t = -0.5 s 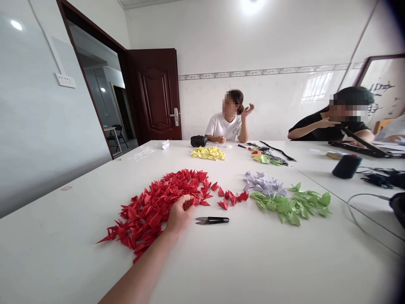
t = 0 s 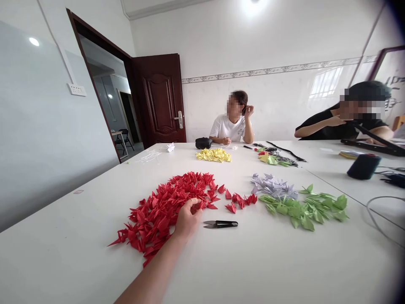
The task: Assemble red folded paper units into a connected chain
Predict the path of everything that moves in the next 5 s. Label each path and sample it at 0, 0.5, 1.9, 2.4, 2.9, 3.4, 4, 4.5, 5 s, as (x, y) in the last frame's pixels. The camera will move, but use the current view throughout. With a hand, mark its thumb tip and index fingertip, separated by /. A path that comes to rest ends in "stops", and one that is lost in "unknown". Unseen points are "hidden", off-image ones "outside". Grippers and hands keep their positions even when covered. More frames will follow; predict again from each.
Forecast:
black thread snips: (220, 224) (220, 224) (211, 228) (211, 230) (216, 232) (229, 222) (232, 216) stops
red folded paper unit: (196, 207) (197, 206) (202, 208) (195, 206) (195, 204) (198, 206) (214, 218) (209, 213) (216, 219)
left hand: (202, 209)/(202, 201) (204, 208)/(203, 199) (202, 209)/(205, 201) (199, 205)/(199, 196) (200, 208)/(197, 194) (204, 209)/(200, 194) (221, 223)/(219, 205) (216, 217)/(213, 202) (222, 224)/(224, 210)

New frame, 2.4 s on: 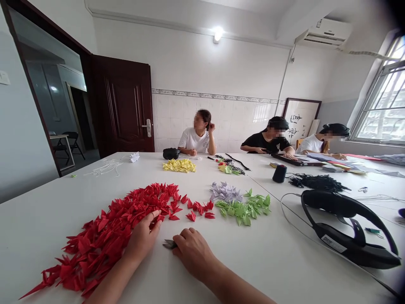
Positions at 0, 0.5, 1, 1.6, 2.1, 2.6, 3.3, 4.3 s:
black thread snips: (171, 244) (176, 245) (188, 231) (191, 225) stops
red folded paper unit: (156, 221) (156, 219) (158, 220) (173, 231) (169, 226) (175, 230) stops
left hand: (160, 219)/(161, 209) (160, 222)/(159, 208) (164, 223)/(162, 208) (179, 234)/(179, 216) (175, 229)/(174, 214) (179, 235)/(184, 220) (180, 232)/(182, 222) (178, 234)/(181, 230)
right hand: (176, 250)/(177, 246) (178, 251)/(178, 246) (184, 234)/(183, 234) (179, 229)/(180, 233) (181, 229)/(183, 235) (177, 233)/(177, 232) (180, 231)/(182, 234) (181, 230)/(183, 233)

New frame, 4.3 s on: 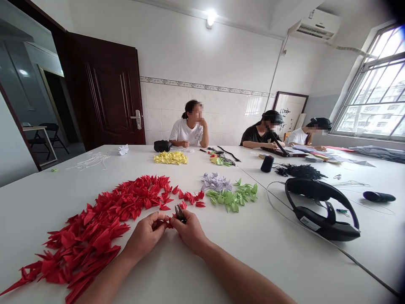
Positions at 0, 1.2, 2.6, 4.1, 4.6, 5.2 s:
black thread snips: (180, 215) (179, 214) (172, 223) (171, 222) (171, 222) (175, 225)
red folded paper unit: (168, 222) (162, 215) (164, 220) stops
left hand: (169, 224)/(172, 221) (165, 218)/(164, 213) stops
right hand: (172, 220)/(174, 223) (173, 213)/(175, 225) (167, 223)/(167, 235) (170, 224)/(170, 233) (169, 225)/(166, 231) (167, 227)/(169, 227)

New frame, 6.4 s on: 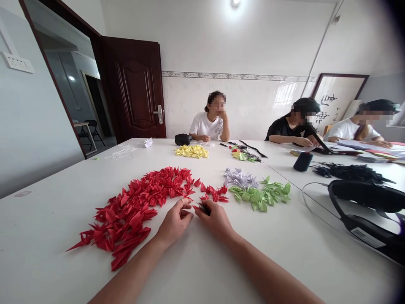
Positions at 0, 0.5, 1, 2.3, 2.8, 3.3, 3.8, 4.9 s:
black thread snips: (204, 209) (204, 209) (204, 211) (199, 216) stops
left hand: (194, 213)/(193, 202) (198, 213)/(198, 209) (193, 205)/(196, 207) (189, 207)/(188, 200) (192, 210)/(192, 204) stops
right hand: (198, 210)/(199, 210) (198, 209)/(194, 212) (196, 210)/(192, 213) (193, 216)/(190, 220) stops

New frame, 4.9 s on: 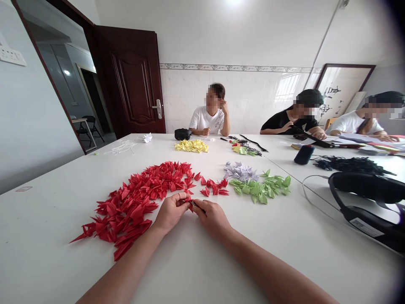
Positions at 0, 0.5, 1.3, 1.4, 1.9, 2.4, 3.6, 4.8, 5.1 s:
black thread snips: (197, 206) (197, 206) (203, 202) (203, 202) (208, 198) (226, 189) (204, 201) stops
red folded paper unit: (190, 203) (187, 202) (194, 199) (195, 199) (203, 193) (221, 188) hidden hidden hidden
left hand: (192, 203)/(192, 197) (192, 201)/(192, 197) (196, 202)/(199, 202) (196, 204)/(198, 197) (190, 200)/(191, 194) (173, 197)/(177, 189) (185, 201)/(190, 204) (187, 202)/(193, 206) (186, 203)/(192, 207)
right hand: (194, 206)/(192, 211) (195, 206)/(191, 210) (195, 204)/(196, 195) (196, 204)/(196, 194) (202, 198)/(202, 189) (219, 189)/(222, 181) (199, 201)/(194, 193) (197, 203)/(196, 201) (198, 203)/(196, 202)

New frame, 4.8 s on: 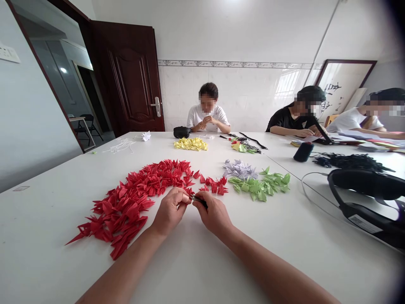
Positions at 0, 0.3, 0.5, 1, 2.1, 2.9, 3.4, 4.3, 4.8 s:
black thread snips: (200, 201) (200, 201) (200, 201) (200, 201) (209, 197) (210, 195) (204, 197) (200, 204) (198, 205)
red folded paper unit: (190, 194) (190, 195) (190, 195) (190, 195) (202, 195) hidden hidden hidden hidden
red folded paper unit: hidden hidden hidden hidden hidden (181, 191) (188, 197) (190, 202) (186, 202)
left hand: (185, 201)/(191, 205) (185, 201)/(191, 206) (185, 201)/(192, 205) (186, 201)/(192, 204) (186, 198)/(187, 190) (186, 196)/(185, 187) (188, 196)/(191, 194) (191, 202)/(193, 196) (192, 203)/(193, 197)
right hand: (196, 202)/(195, 199) (196, 201)/(195, 201) (196, 201)/(195, 201) (196, 201)/(194, 201) (203, 197)/(204, 201) (204, 195)/(204, 195) (196, 198)/(195, 199) (195, 206)/(196, 212) (194, 206)/(194, 212)

